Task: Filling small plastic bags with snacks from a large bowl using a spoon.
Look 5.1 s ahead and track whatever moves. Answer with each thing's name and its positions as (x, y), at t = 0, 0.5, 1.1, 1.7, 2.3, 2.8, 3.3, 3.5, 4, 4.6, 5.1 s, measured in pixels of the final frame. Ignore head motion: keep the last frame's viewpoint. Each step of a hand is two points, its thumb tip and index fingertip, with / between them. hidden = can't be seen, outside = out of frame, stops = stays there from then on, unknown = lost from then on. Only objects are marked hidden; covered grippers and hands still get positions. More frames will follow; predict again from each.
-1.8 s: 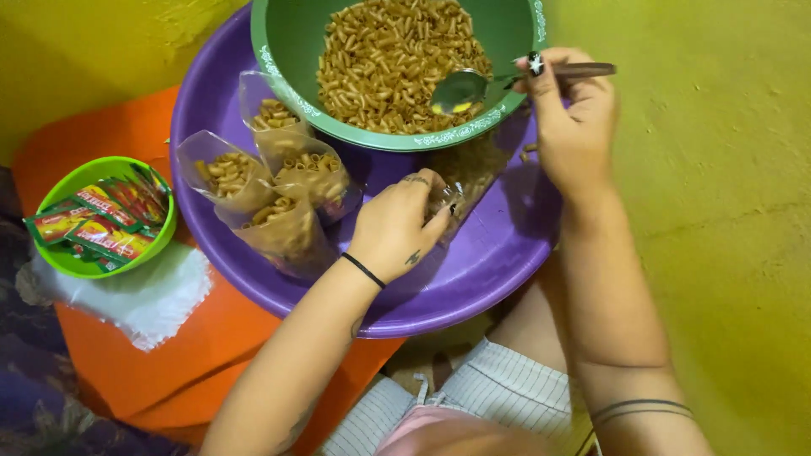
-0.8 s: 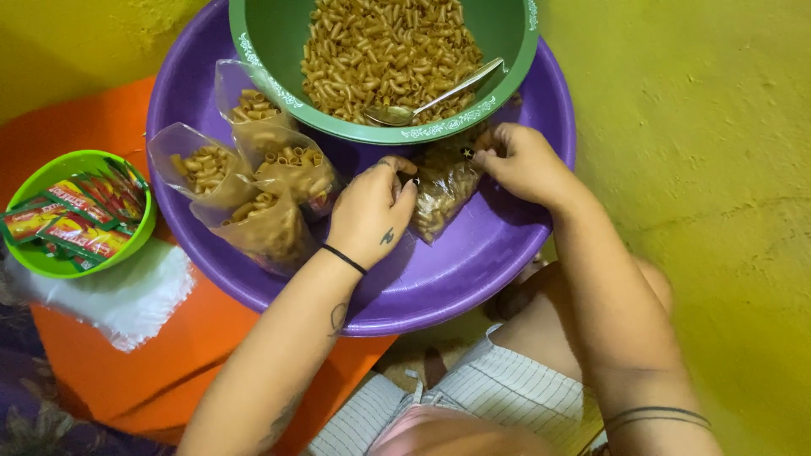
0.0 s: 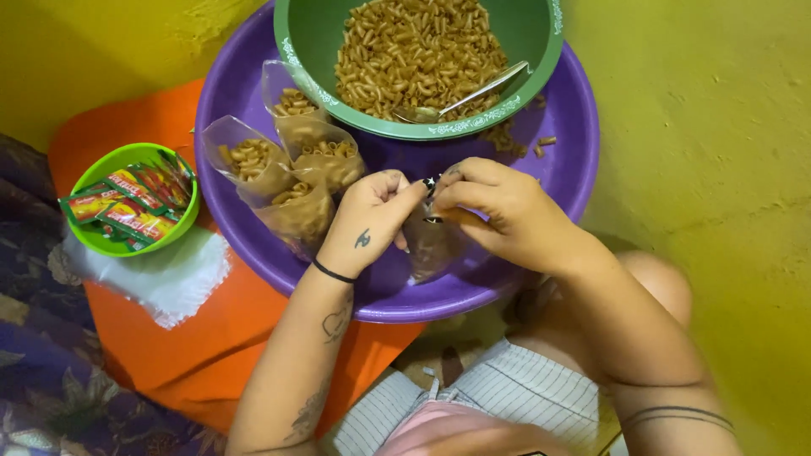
small clear plastic bag of snacks: (433, 233) (421, 219) (388, 240) stops
bunch of loose macaroni snacks: (504, 139) (504, 139) (504, 139) (486, 153) (475, 160) (467, 205) (464, 224) (460, 226) (459, 227) (451, 208) (467, 207)
left hand: (423, 187)/(410, 213) (396, 197)/(403, 212) (344, 238)/(352, 258) (345, 237)/(353, 260) (344, 237)/(350, 261) (344, 237)/(350, 261) (344, 240)/(350, 263) (344, 238)/(348, 261) stops
right hand: (444, 208)/(438, 207) (446, 231)/(447, 237) (398, 185)/(386, 166) (484, 181)/(498, 168) (485, 187)/(489, 176) (436, 174)/(453, 121) (411, 194)/(412, 153) (409, 193)/(441, 183) (409, 195)/(413, 162) (449, 227)/(433, 199) (461, 239)/(495, 187)

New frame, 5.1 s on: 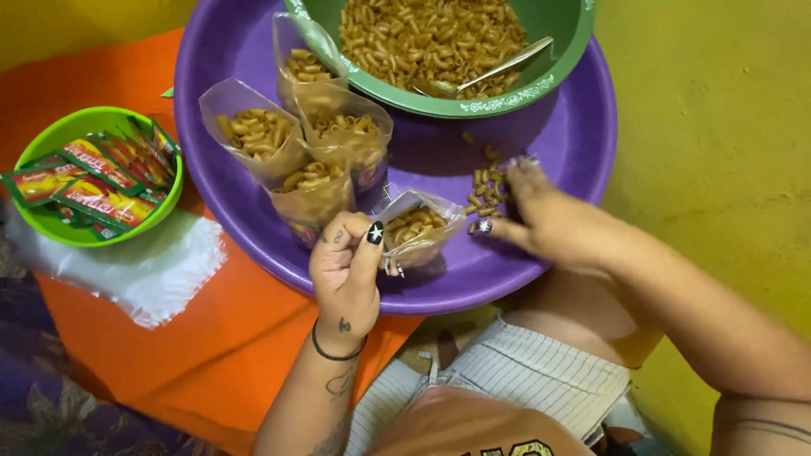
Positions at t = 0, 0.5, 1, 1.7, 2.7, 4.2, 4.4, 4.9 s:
bunch of loose macaroni snacks: (489, 194) (492, 224) (484, 243) (501, 253) (468, 240) (458, 254) (452, 253) (448, 257)
left hand: (377, 226)/(381, 251) (376, 226)/(379, 252) (380, 224)/(386, 247) (387, 223)/(392, 236) (371, 219)/(375, 245) (372, 220)/(376, 245) (367, 220)/(371, 243) (362, 218)/(367, 242)
right hand: (483, 227)/(513, 172) (439, 193)/(474, 166) (466, 232)/(472, 211) (459, 196)/(443, 179) (489, 261)/(483, 229) (516, 241)/(524, 218) (467, 257)/(478, 225) (453, 276)/(444, 245)

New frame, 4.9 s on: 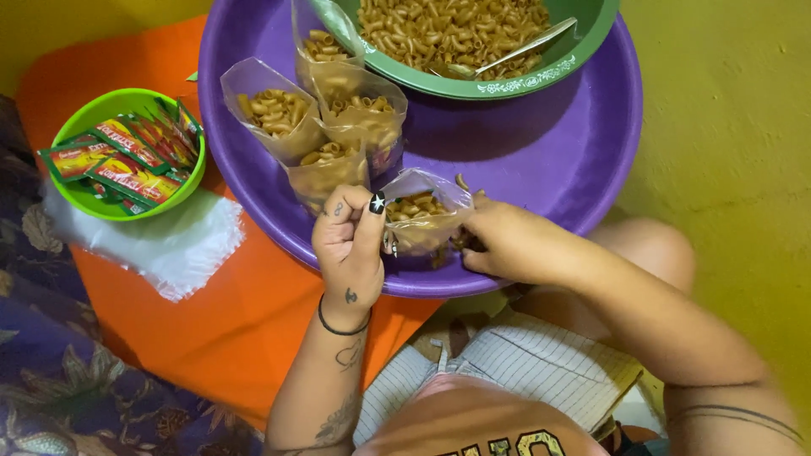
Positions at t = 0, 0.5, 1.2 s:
bunch of loose macaroni snacks: (461, 239) (483, 160) hidden
left hand: (376, 198)/(380, 223) (381, 204)/(383, 215) (349, 203)/(361, 225)
right hand: (467, 261)/(458, 230) (489, 189)/(466, 174) (460, 226)/(447, 177)

